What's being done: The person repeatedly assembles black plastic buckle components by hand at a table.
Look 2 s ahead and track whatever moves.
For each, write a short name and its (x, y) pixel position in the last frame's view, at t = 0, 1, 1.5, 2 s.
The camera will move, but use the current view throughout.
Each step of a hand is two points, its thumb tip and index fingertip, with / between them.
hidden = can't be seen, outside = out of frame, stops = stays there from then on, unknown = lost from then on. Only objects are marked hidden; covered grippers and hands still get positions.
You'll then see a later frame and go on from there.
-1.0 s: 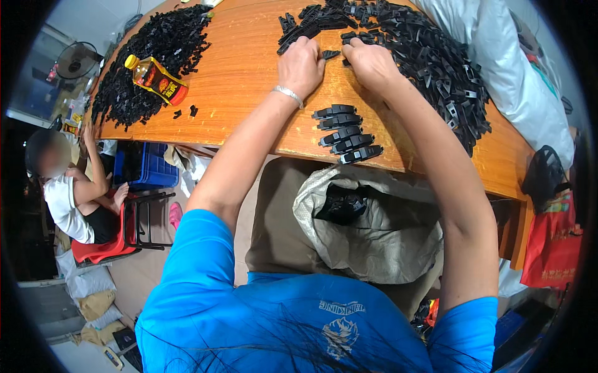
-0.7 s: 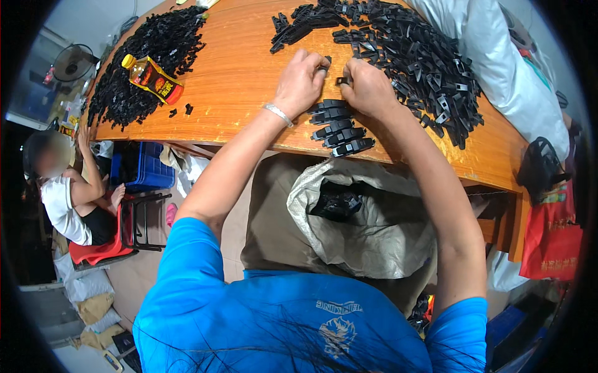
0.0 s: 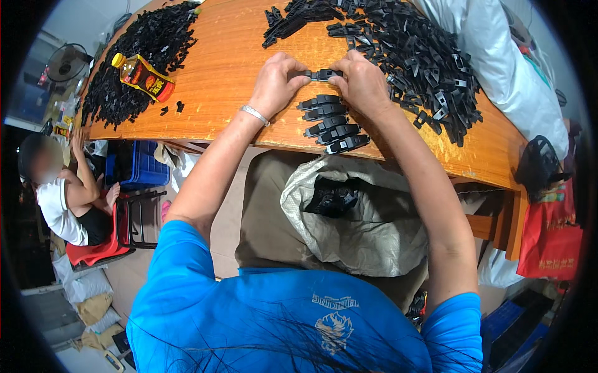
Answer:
black plastic buckle lever: (312, 76) (311, 97) stops
black plastic buckle housing: (328, 75) (332, 93) stops
black plastic buckle lever: hidden (271, 36) (296, 50) (312, 67)
black plastic buckle housing: hidden (360, 42) (347, 65) (346, 71)
left hand: (307, 80)/(304, 70) (275, 44)/(271, 34) (294, 57)/(284, 59) (301, 66)/(305, 59)
right hand: (334, 80)/(334, 69) (351, 68)/(352, 59) (345, 69)/(350, 62) (345, 81)/(351, 71)

